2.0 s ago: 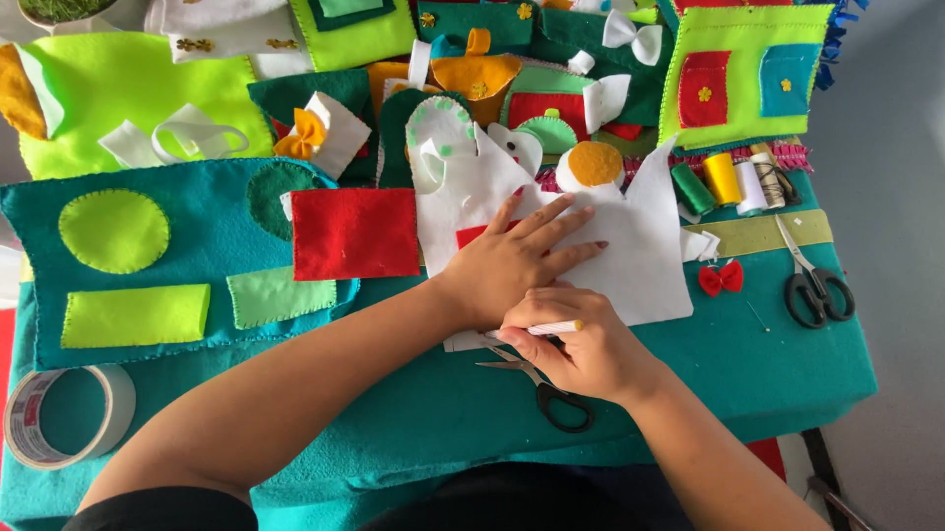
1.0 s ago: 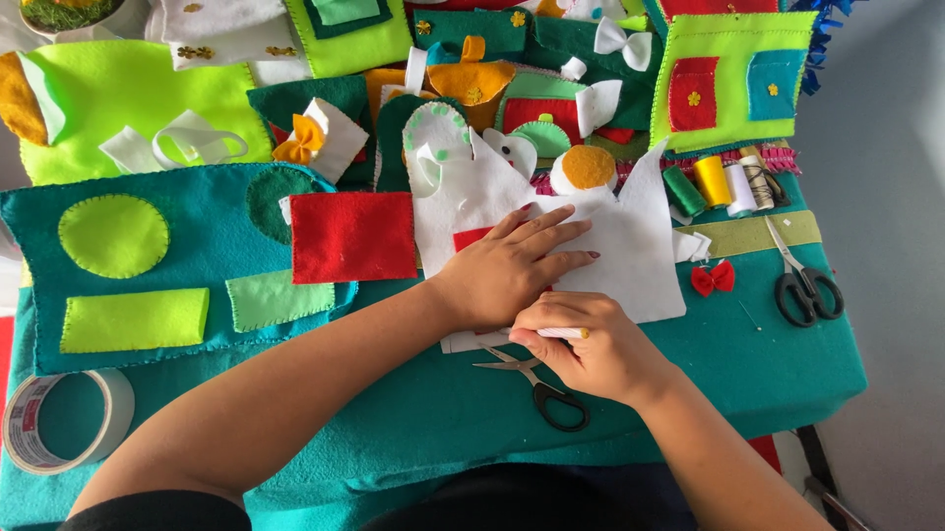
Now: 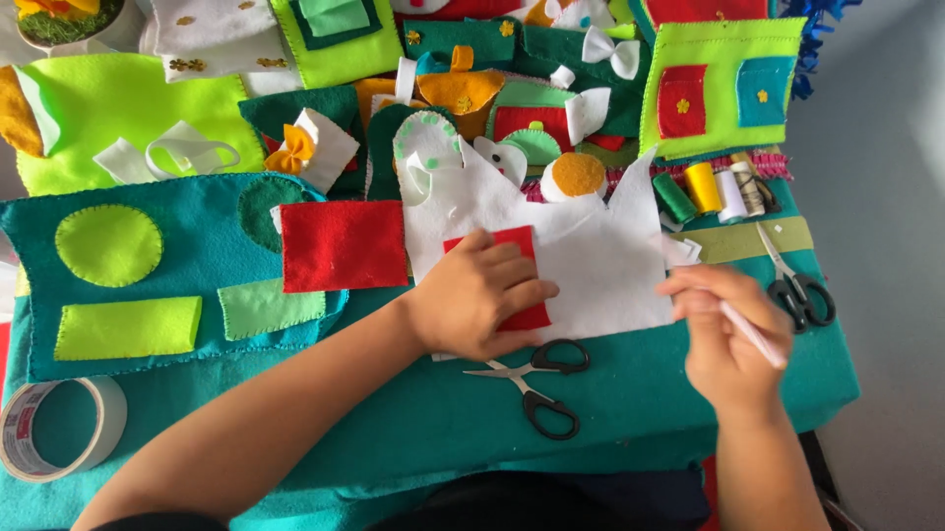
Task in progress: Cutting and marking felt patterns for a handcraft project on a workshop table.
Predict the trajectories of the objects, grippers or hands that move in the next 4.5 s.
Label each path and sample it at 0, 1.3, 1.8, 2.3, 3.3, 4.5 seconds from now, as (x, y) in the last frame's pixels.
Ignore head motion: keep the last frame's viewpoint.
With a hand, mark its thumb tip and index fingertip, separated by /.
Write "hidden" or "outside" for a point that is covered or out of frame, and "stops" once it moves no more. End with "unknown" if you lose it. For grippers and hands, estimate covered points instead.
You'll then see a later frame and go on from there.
pale pink pencil: (734, 319) (737, 292) (737, 292) (746, 264) (584, 235) (599, 241)
black-handled scissors: (533, 381) (648, 378) (606, 394) stops
left hand: (544, 340)/(553, 290) (549, 400)/(548, 302) (522, 277)/(531, 243) (546, 292)/(520, 223) (551, 291)/(522, 222) (538, 305)/(509, 214)
right hand: (698, 294)/(683, 273) (673, 401)/(670, 372) (617, 405)/(625, 402) (749, 269)/(742, 255) (549, 236)/(545, 223) (571, 228)/(566, 226)

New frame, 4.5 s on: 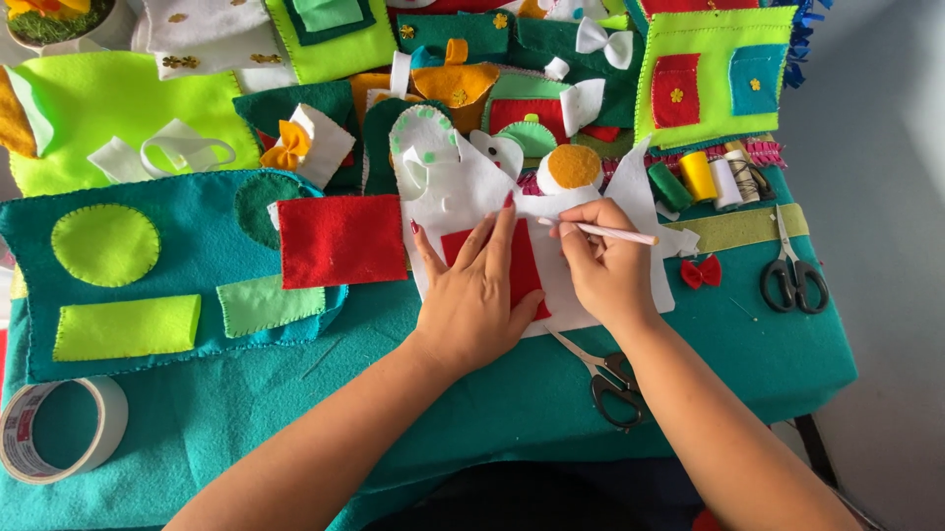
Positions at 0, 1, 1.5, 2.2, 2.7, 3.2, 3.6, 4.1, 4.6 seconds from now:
pale pink pencil: (596, 230) (569, 257) (585, 308) (596, 308) (580, 244) (575, 251) (587, 297) (589, 354) (623, 339)
left hand: (536, 296)/(506, 205) (536, 298)/(525, 210) (535, 295)/(526, 212) (524, 287)/(530, 217) (526, 293)/(506, 206) (529, 296)/(509, 208) (528, 297)/(510, 209) (532, 295)/(513, 208) (549, 310)/(546, 259)
right hand: (568, 218)/(563, 216) (545, 243)/(545, 250) (557, 286)/(557, 306) (567, 290)/(562, 300) (557, 234)/(550, 228) (549, 240)/(543, 239) (557, 286)/(552, 292) (560, 344)/(563, 339) (599, 329)/(587, 324)

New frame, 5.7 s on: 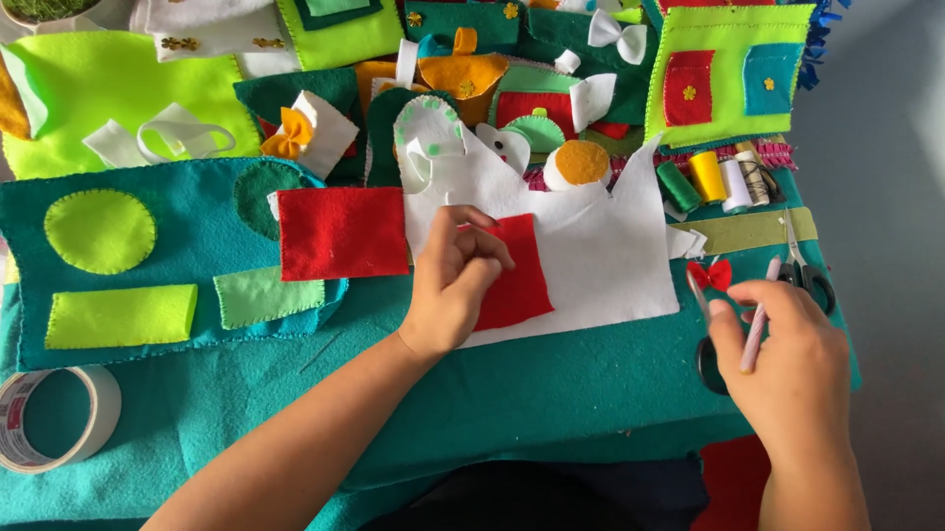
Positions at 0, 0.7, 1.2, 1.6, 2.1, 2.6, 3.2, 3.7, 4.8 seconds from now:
pale pink pencil: (760, 314) (625, 331) (604, 333) (585, 336) (582, 332) (537, 327) (544, 325) (600, 308) (663, 259)
left hand: (488, 256)/(490, 230) (525, 322)/(545, 279) (537, 312)/(564, 262) (503, 290)/(541, 251) (490, 311)/(508, 304) (477, 319)/(517, 309) (476, 321)/(520, 310) (472, 319)/(518, 310) (581, 458)/(588, 351)
right hand: (714, 308)/(734, 297) (605, 321)/(594, 307) (581, 323)/(568, 312) (560, 339)/(544, 315) (552, 335)/(537, 333) (513, 332)/(501, 333) (519, 329)/(507, 327) (574, 311)/(560, 317) (642, 260)/(617, 261)

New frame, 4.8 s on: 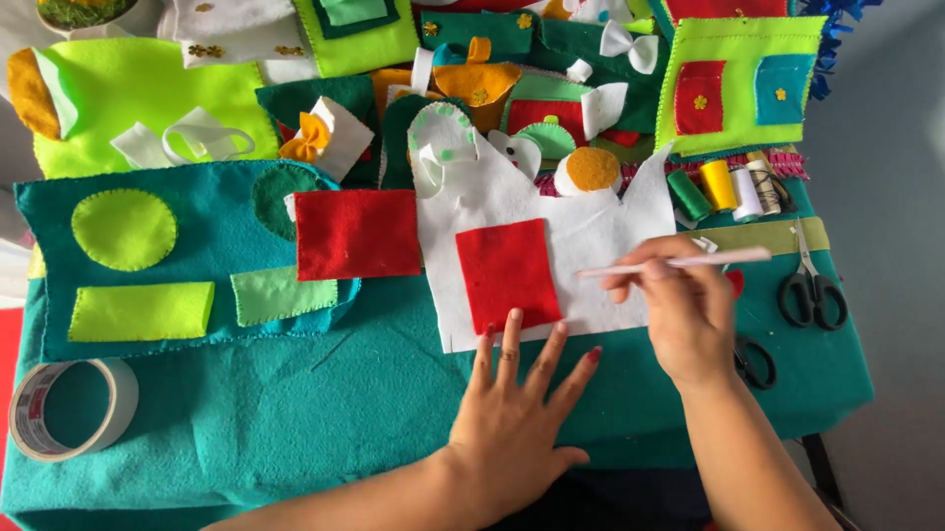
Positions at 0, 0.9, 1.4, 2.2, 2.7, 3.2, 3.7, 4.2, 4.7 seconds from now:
pale pink pencil: (672, 263) (464, 281) (461, 288) (462, 287) (462, 285) (462, 278) (461, 256) (460, 238) (459, 211)
left hand: (587, 461)/(596, 354) (554, 415)/(597, 354) (552, 414)/(597, 355) (552, 415)/(597, 355) (552, 413)/(597, 353) (550, 417)/(598, 354) (551, 414)/(598, 354) (553, 412)/(598, 354) (556, 403)/(600, 353)
right hand: (650, 264)/(626, 264) (452, 297)/(468, 311) (454, 303)/(468, 319) (454, 303)/(465, 317) (454, 303)/(465, 317) (451, 292)/(464, 307) (451, 274)/(466, 288) (450, 256)/(460, 269) (449, 226)/(457, 242)

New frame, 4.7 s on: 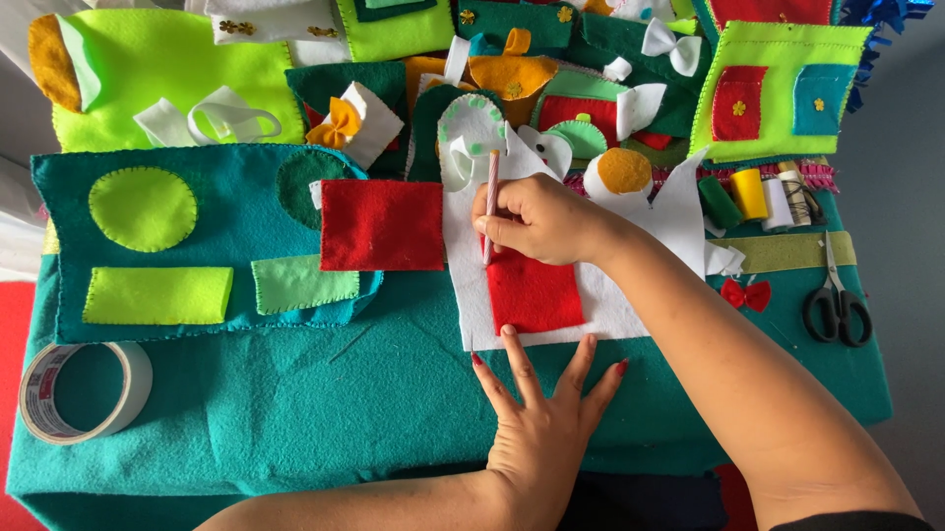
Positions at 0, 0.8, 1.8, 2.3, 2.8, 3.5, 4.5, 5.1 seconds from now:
pale pink pencil: (490, 208) (560, 155) (514, 260) (503, 188) (541, 200) (941, 200) (729, 327) (613, 226)
red felt square: (533, 279) (533, 279) (533, 279) (533, 279) (533, 279) (807, 185) (639, 293) (559, 287)
left hand: (576, 408)/(624, 360) (576, 406)/(625, 362) (574, 414)/(625, 362) (577, 409)/(624, 361) (586, 420)/(625, 374) (483, 388)/(459, 329) (552, 333)/(518, 255) (538, 351)/(547, 297)
right hand: (479, 223)/(486, 240) (536, 164)/(512, 154) (496, 282)/(492, 302) (486, 209)/(486, 223) (518, 208)/(511, 206) (866, 177)/(914, 169) (673, 309)/(702, 289) (568, 259)/(580, 213)

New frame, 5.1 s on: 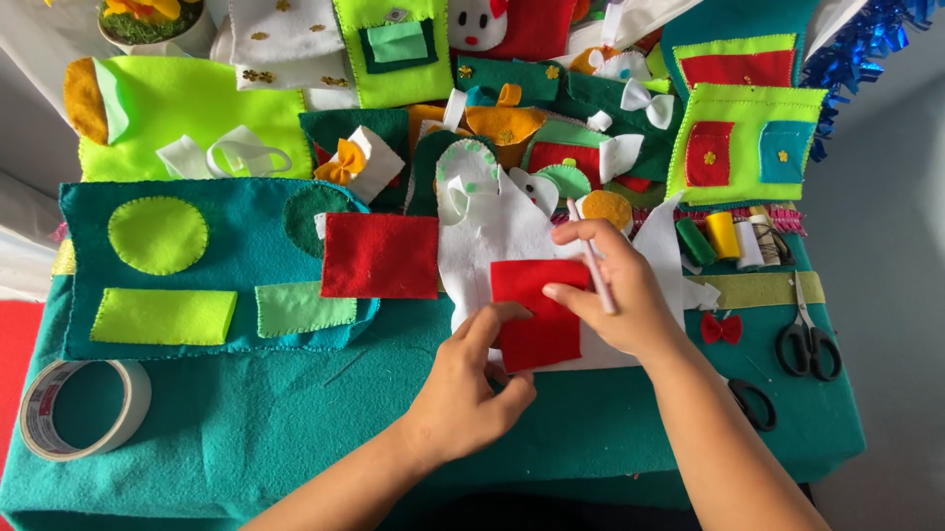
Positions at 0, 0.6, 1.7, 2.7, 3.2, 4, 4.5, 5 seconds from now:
pale pink pencil: (591, 258) (568, 302) (577, 300) (601, 298) (600, 296) (633, 299) (639, 293) (638, 287)
red felt square: (540, 313) (526, 306) stops
left hand: (520, 373)/(529, 323) (505, 340)/(508, 316) (486, 333)/(489, 302) (497, 333)/(522, 298) (525, 379)/(552, 347) (543, 352)/(562, 294) (548, 358)/(573, 292) (564, 357)/(581, 285)
right hand: (550, 288)/(560, 245) (537, 312)/(548, 279) (533, 304)/(555, 277) (557, 320)/(574, 276) (557, 318)/(575, 275) (642, 282)/(602, 261) (626, 272)/(608, 248) (617, 272)/(613, 256)

